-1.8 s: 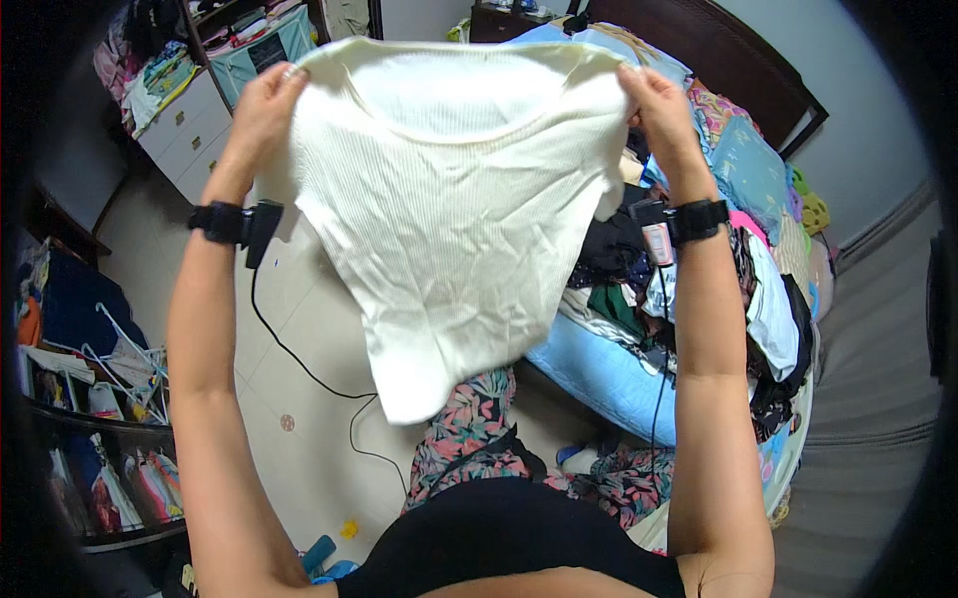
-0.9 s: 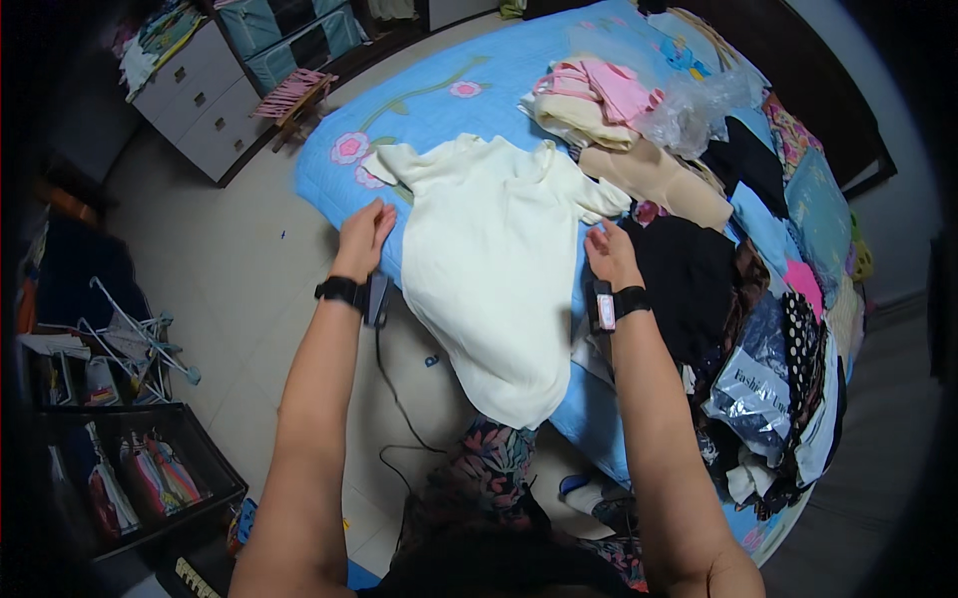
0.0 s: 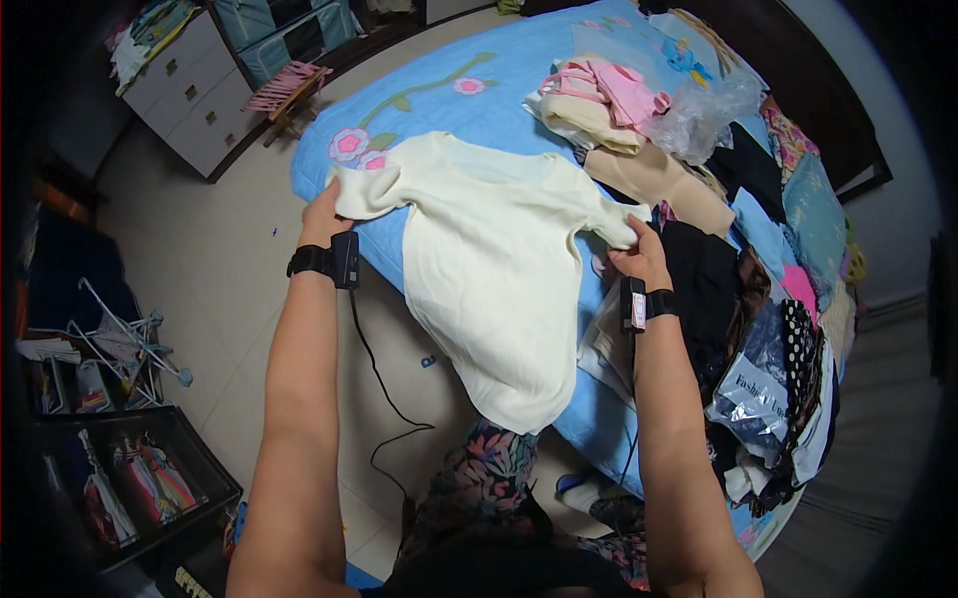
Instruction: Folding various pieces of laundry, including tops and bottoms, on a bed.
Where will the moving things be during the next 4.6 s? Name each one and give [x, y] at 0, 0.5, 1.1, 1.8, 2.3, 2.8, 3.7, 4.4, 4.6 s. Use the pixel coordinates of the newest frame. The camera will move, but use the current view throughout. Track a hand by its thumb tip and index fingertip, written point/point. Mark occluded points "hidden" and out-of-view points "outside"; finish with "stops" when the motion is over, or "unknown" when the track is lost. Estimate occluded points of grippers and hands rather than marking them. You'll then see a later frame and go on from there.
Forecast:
cream ribbed short-sleeve top: [494, 266] [489, 273] [478, 301] [474, 307] [478, 239] [474, 260] [466, 304] [473, 241] [476, 185]
left hand: [341, 177]/[340, 185] [404, 212]/[395, 205] [382, 355]/[389, 345] [357, 360]/[369, 348] [393, 257]/[375, 251] [365, 301]/[363, 298] [354, 355]/[349, 341] [409, 221]/[398, 214] [370, 157]/[363, 155]
right hand: [627, 213]/[623, 212] [551, 239]/[577, 210] [576, 360]/[564, 353] [579, 367]/[571, 380] [562, 279]/[581, 277] [563, 310]/[568, 309] [579, 364]/[591, 360] [546, 227]/[562, 220] [584, 190]/[595, 187]

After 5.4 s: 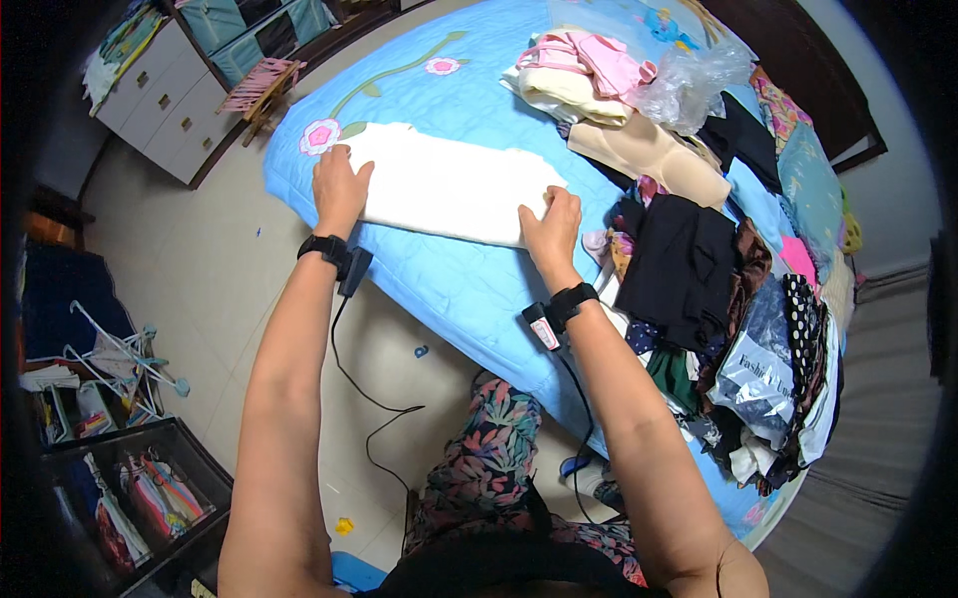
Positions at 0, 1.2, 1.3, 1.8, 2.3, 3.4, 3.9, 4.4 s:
cream ribbed short-sleeve top: [449, 187] [439, 180] [428, 179] [482, 173] [504, 184] [383, 127] [384, 151] [384, 151]
left hand: [368, 163]/[343, 149] [388, 182]/[371, 148] [352, 187]/[320, 176] [463, 172]/[449, 152] [467, 180]/[449, 176] [412, 198]/[412, 155] [455, 308]/[463, 273] [547, 356]/[540, 336]
right hand: [525, 207]/[556, 191] [472, 226]/[490, 189] [439, 202]/[458, 167] [520, 176]/[495, 174] [525, 207]/[523, 207] [446, 212]/[463, 198] [543, 318]/[551, 296] [675, 424]/[667, 403]

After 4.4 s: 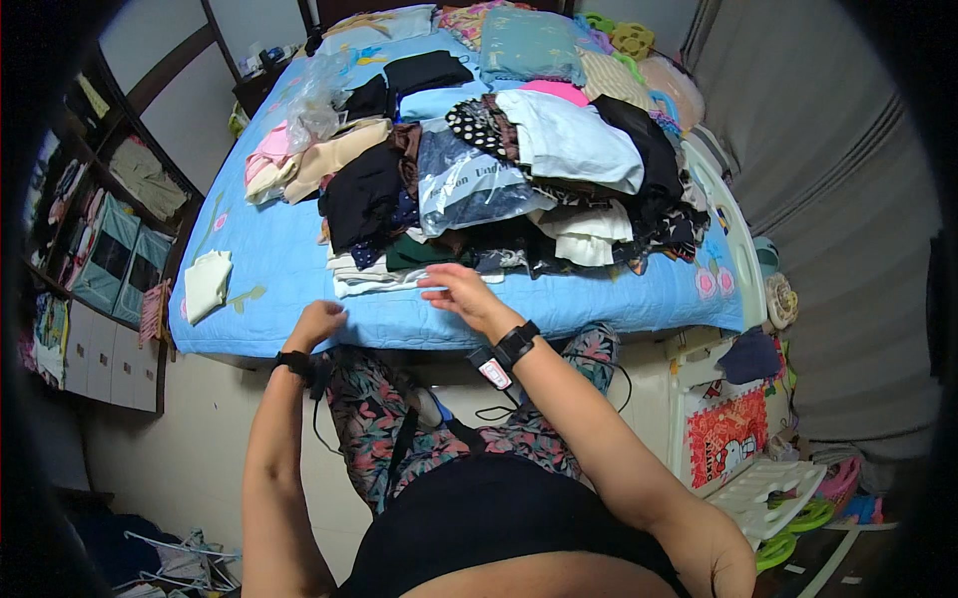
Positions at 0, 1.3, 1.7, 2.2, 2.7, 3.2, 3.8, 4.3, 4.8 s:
black leggings: [364, 196] [403, 245] [406, 283] [402, 291] [426, 260] [365, 227] [359, 261] [320, 236] [327, 256]
left hand: [346, 316]/[342, 310] [416, 298]/[409, 271] [345, 291]/[349, 282] [307, 299]/[298, 291] [370, 254]/[378, 232] [239, 188]/[261, 194] [293, 161]/[306, 157] [228, 175]/[240, 150] [246, 218]/[247, 210]
right hand: [430, 276]/[426, 271] [414, 275]/[408, 267] [466, 260]/[451, 263] [501, 227]/[492, 236] [466, 248]/[462, 238] [450, 117]/[449, 121] [291, 167]/[289, 162] [308, 219]/[308, 194] [298, 226]/[292, 226]

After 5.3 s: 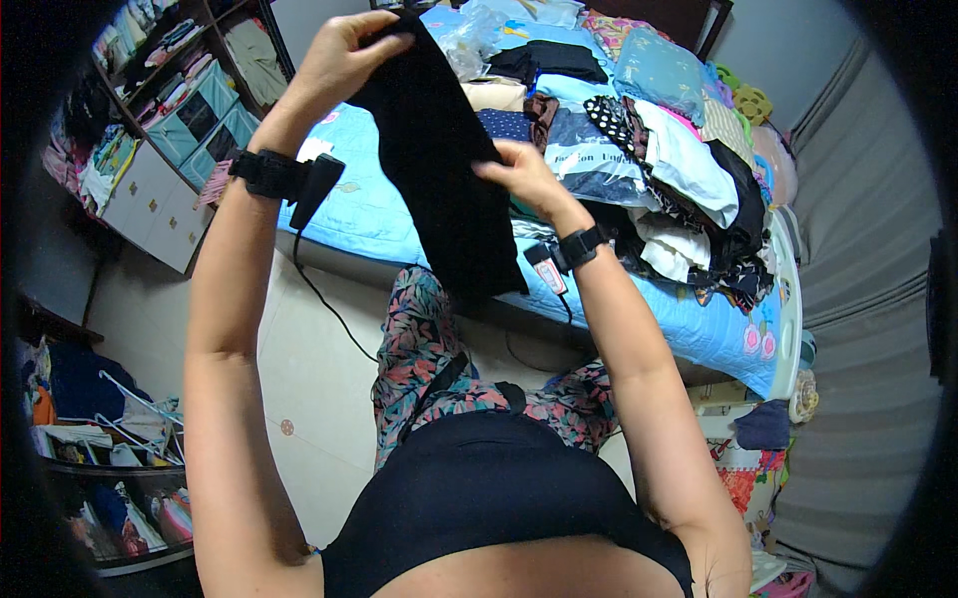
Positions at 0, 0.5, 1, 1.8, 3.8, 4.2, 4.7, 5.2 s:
black leggings: [440, 164] [398, 138] [369, 158] [364, 147] [377, 186] [382, 188] [389, 191] [381, 154]
left hand: [401, 48]/[406, 37] [374, 23]/[386, 12] [296, 45]/[304, 23] [311, 205]/[314, 199] [360, 233]/[371, 223] [365, 176]/[357, 174] [370, 185]/[349, 189] [359, 156]/[351, 149]
right hand: [474, 169]/[468, 164] [464, 187]/[461, 211] [453, 162]/[432, 164] [426, 134]/[420, 119] [390, 238]/[385, 206] [405, 181]/[407, 185] [413, 184]/[435, 185] [394, 153]/[398, 148]

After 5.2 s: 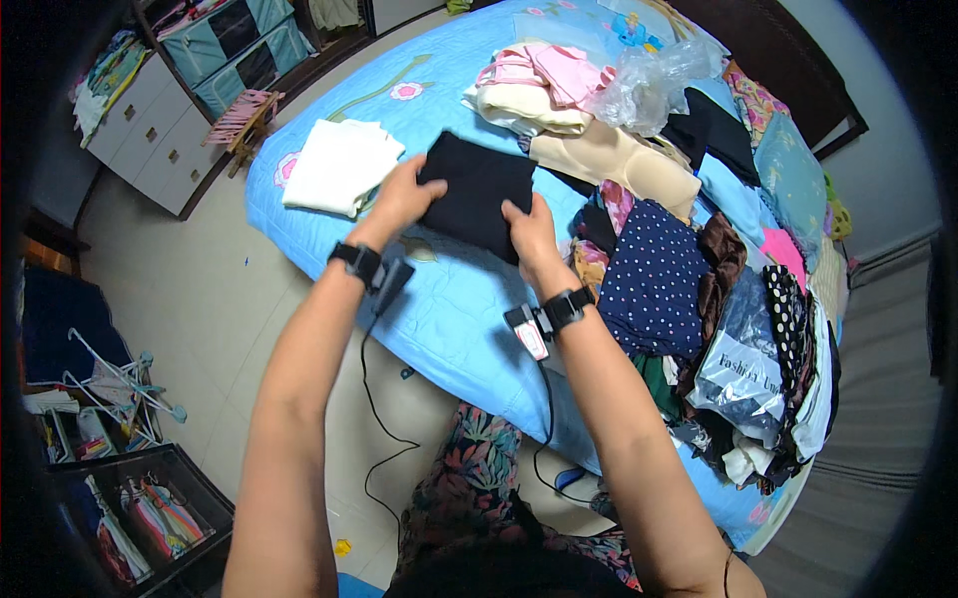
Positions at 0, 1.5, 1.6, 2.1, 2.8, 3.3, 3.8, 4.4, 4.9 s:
black leggings: [476, 194] [462, 153] stops
navy polka-dot pants: [654, 280] [654, 280] [654, 280] [654, 280] [658, 276] [668, 428] [595, 522] [474, 464] [569, 399]
left hand: [441, 185]/[429, 163] [469, 353]/[479, 314] [467, 361]/[478, 324] [567, 316]/[563, 308] [620, 252]/[593, 241] [611, 383]/[607, 364] [537, 474]/[540, 441] [444, 327]/[433, 265] [566, 442]/[566, 424]
right hand: [499, 204]/[504, 193] [503, 359]/[509, 336] [534, 373]/[533, 355] [651, 407]/[640, 408] [642, 393]/[634, 401] [652, 411]/[630, 410] [611, 415]/[593, 404] [625, 393]/[621, 385] [592, 403]/[586, 402]

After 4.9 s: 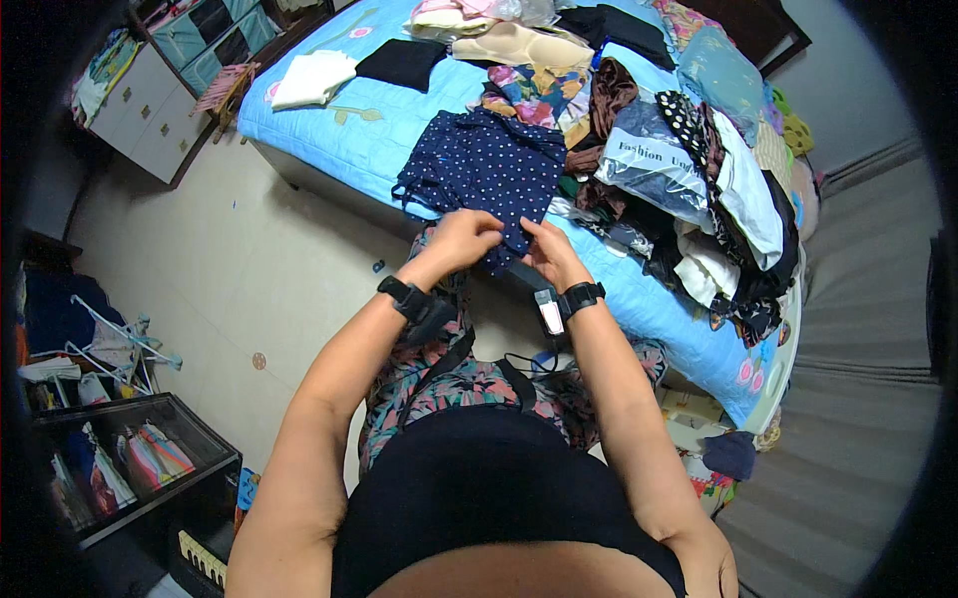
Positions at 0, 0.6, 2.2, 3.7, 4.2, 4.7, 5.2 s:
navy polka-dot pants: [484, 176] [485, 184] [510, 218] [527, 254] [517, 246] [498, 241] [494, 240]
left hand: [498, 233]/[498, 223] [441, 164]/[429, 168] [278, 98]/[283, 92] [606, 289]/[607, 272] [573, 298]/[595, 257] [549, 239]/[543, 208] [547, 225]/[541, 219]
right hand: [523, 215]/[520, 219] [508, 207]/[522, 193] [765, 276]/[753, 268] [621, 293]/[623, 265] [598, 249]/[592, 221] [567, 238]/[564, 209] [572, 233]/[572, 220]

